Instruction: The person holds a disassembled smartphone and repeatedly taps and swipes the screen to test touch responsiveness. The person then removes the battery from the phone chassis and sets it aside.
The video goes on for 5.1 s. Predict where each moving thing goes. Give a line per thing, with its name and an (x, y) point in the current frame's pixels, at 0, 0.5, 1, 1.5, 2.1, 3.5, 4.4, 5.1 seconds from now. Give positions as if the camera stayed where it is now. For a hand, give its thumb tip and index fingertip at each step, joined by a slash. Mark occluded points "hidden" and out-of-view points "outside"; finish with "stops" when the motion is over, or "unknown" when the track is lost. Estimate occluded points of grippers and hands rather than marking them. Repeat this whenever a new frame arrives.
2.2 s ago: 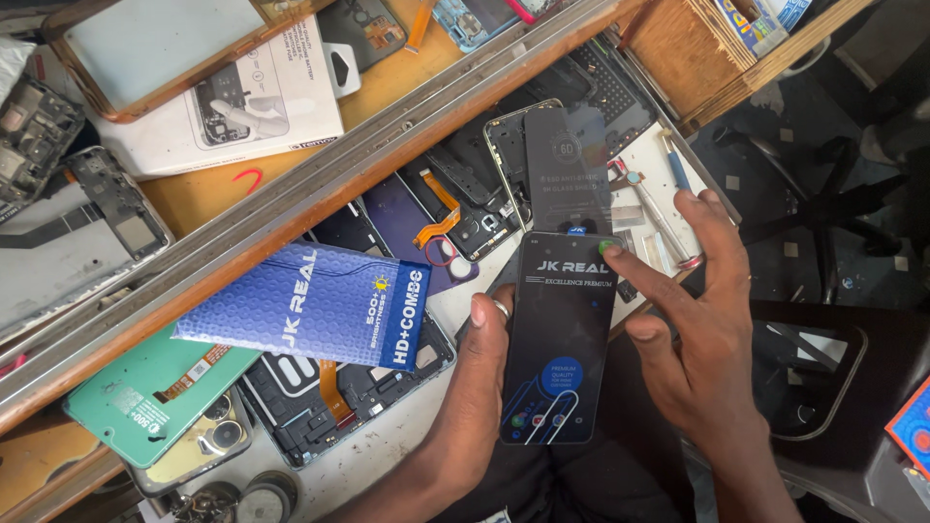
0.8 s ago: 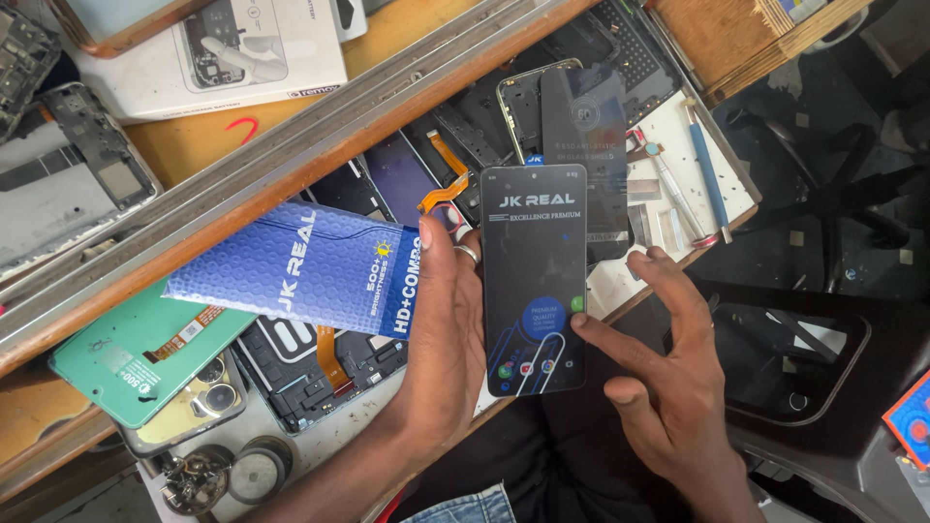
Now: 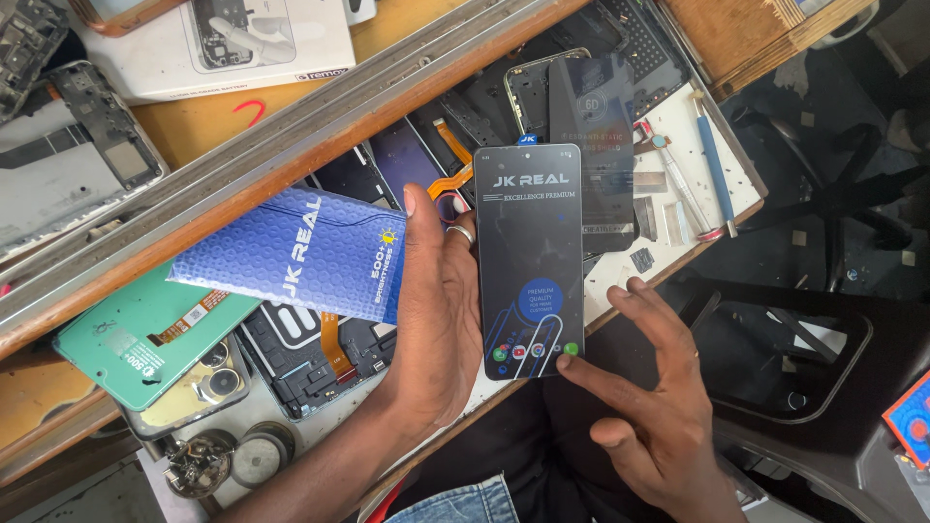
disassembled black smartphone: (529, 260) (530, 262) (537, 266) (537, 266) (558, 278) (567, 289) stops
left hand: (404, 204)/(493, 177) (410, 203)/(512, 184) (421, 210)/(503, 189) (422, 208)/(505, 186) (454, 225)/(554, 220) (476, 236)/(577, 232) (476, 238)/(548, 223) (474, 235)/(563, 224)
right hand: (597, 429)/(569, 362) (547, 442)/(529, 368) (537, 414)/(517, 339) (589, 368)/(573, 300) (565, 373)/(546, 303) (595, 339)/(580, 277) (572, 340)/(556, 276) (572, 360)/(553, 292)

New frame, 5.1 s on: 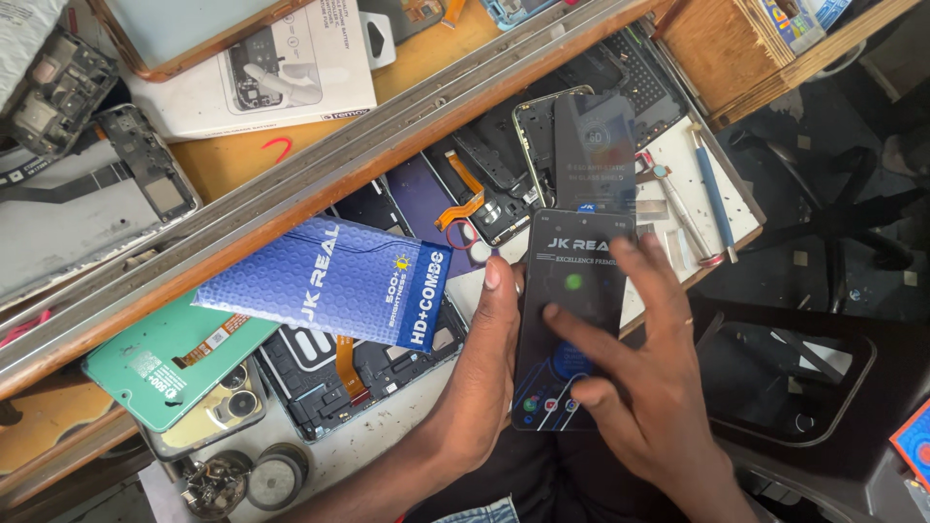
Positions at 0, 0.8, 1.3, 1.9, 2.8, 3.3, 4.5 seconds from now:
left hand: (484, 265)/(567, 252) (475, 264)/(555, 253) (490, 266)/(571, 251) (509, 276)/(563, 247) (494, 262)/(569, 240) (486, 270)/(564, 259) (515, 274)/(546, 261)
right hand: (579, 386)/(559, 318) (605, 387)/(578, 326) (606, 376)/(585, 318) (603, 366)/(585, 296) (592, 391)/(576, 321) (607, 381)/(592, 307) (604, 324)/(582, 248)

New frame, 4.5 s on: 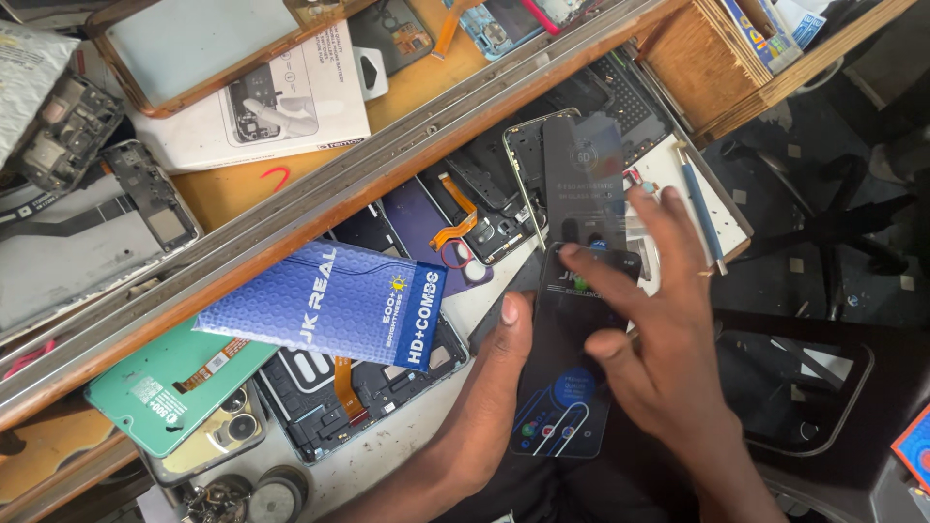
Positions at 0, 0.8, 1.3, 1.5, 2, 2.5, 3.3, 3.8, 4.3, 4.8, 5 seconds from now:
disassembled black smartphone: (573, 350) (558, 331) (542, 313) (540, 312) (539, 312) (540, 313) (553, 352) (552, 352) (546, 330) stops
left hand: (508, 293)/(539, 278) (463, 280)/(555, 270) (431, 269)/(475, 255) (429, 266)/(463, 251) (431, 269)/(490, 241) (431, 260)/(505, 234) (543, 313)/(560, 295) (576, 344)/(565, 296) (563, 329)/(551, 284) (539, 313)/(543, 276) (541, 311)/(543, 281)
right hand: (595, 341)/(573, 266) (569, 402)/(551, 317) (543, 506)/(518, 401) (538, 521)/(513, 416) (542, 514)/(514, 418) (651, 412)/(625, 368) (602, 360)/(616, 344) (597, 363)/(611, 342) (603, 342)/(607, 320) stops

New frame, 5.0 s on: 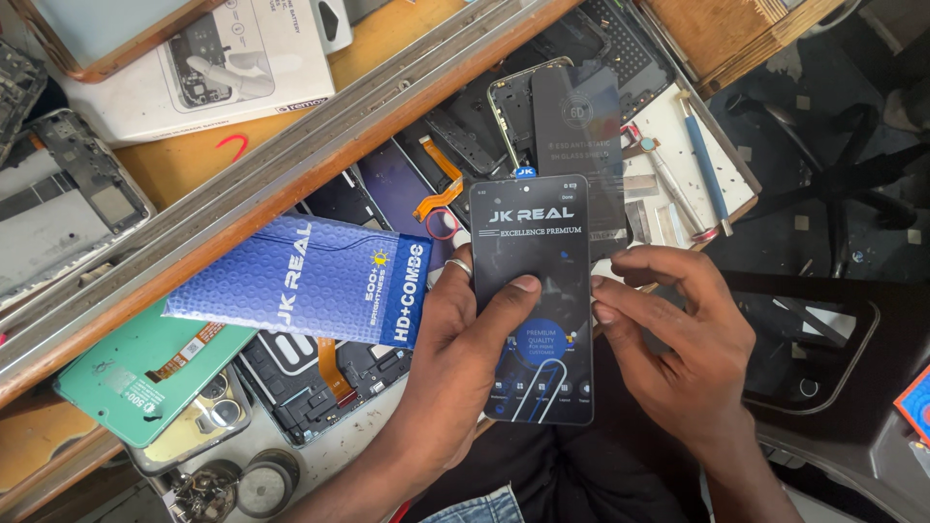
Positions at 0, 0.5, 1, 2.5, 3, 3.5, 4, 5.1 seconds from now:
disassembled black smartphone: (532, 298) (536, 305) (531, 298) (526, 287) (537, 303) (546, 327) stops
left hand: (531, 281)/(534, 249) (540, 291)/(534, 255) (518, 274)/(531, 242) (465, 246)/(511, 244) (535, 268)/(549, 240) (574, 312)/(570, 272) (570, 308)/(564, 275) (563, 307)/(557, 273)
right hand: (591, 306)/(597, 283) (599, 305)/(602, 285) (601, 310)/(612, 285) (666, 447)/(591, 352) (641, 379)/(615, 308) (620, 394)/(605, 312) (612, 397)/(604, 303) (581, 317)/(591, 297)

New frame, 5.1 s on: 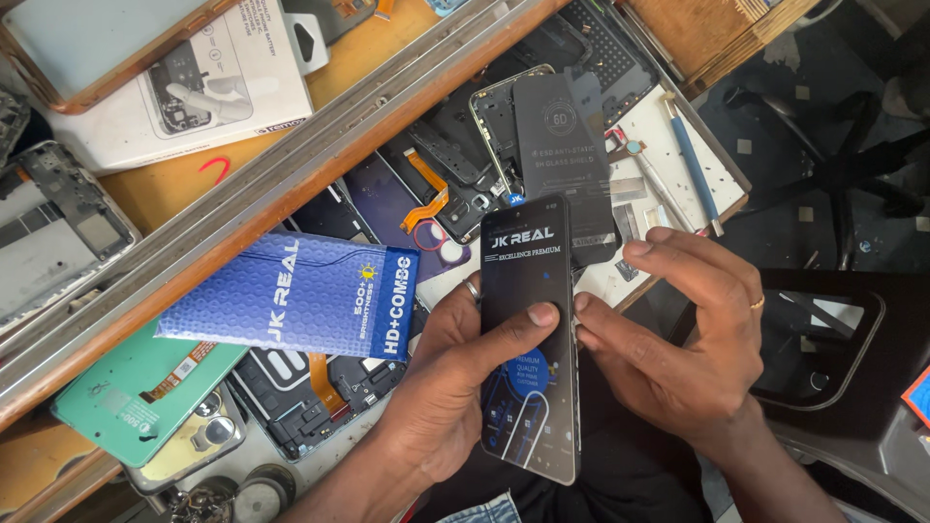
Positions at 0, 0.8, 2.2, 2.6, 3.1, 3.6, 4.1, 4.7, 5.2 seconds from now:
disassembled black smartphone: (529, 337) (527, 339) (525, 332) (526, 333) (519, 320) (497, 350) (468, 337) (486, 335) (509, 341)
white phone battery with yellow edges: hidden hidden hidden hidden hidden hidden (471, 366) (491, 364) (513, 372)
left hand: (547, 316)/(545, 280) (550, 320)/(548, 286) (547, 313)/(546, 286) (550, 315)/(544, 282) (545, 302)/(530, 268) (469, 256)/(536, 283) (407, 246)/(565, 261) (417, 247)/(551, 264) (424, 248)/(572, 253)
right hand: (569, 323)/(577, 304) (574, 320)/(579, 315) (574, 311)/(579, 305) (577, 316)/(581, 307) (575, 309)/(583, 296) (663, 395)/(663, 366) (763, 419)/(749, 388) (790, 426)/(769, 394) (720, 380)/(702, 353)

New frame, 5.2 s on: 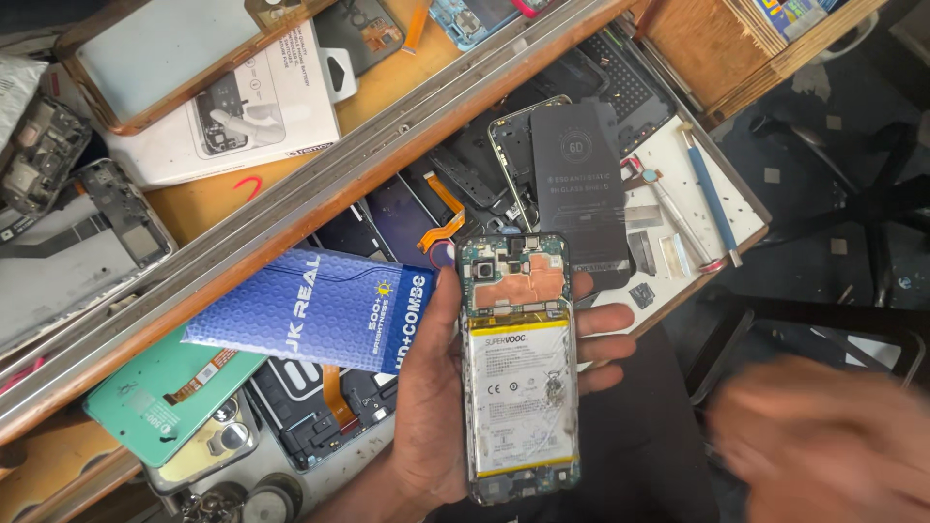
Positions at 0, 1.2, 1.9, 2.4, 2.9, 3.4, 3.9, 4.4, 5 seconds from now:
disassembled black smartphone: (519, 366) (465, 341) (478, 347) (462, 336) (471, 344) (486, 349) (490, 351) (480, 345) (489, 351)
white phone battery with yellow edges: (522, 398) (488, 375) (499, 383) (486, 371) (496, 381) (510, 395) (515, 414) (673, 350) (713, 232)
left hand: (439, 271)/(585, 281) (363, 304)/(499, 253) (379, 306)/(526, 263) (361, 304)/(501, 254) (374, 323)/(508, 264) (389, 323)/(528, 275) (401, 297)/(541, 270) (389, 273)/(522, 260) (400, 273)/(532, 266)
right hand: (737, 418)/(718, 389) (551, 455)/(561, 396) (575, 422)/(566, 412) (552, 437)/(553, 385) (534, 432)/(551, 398) (543, 427)/(554, 430) (552, 465)/(581, 464) (687, 399)/(710, 393) (761, 268)/(758, 248)

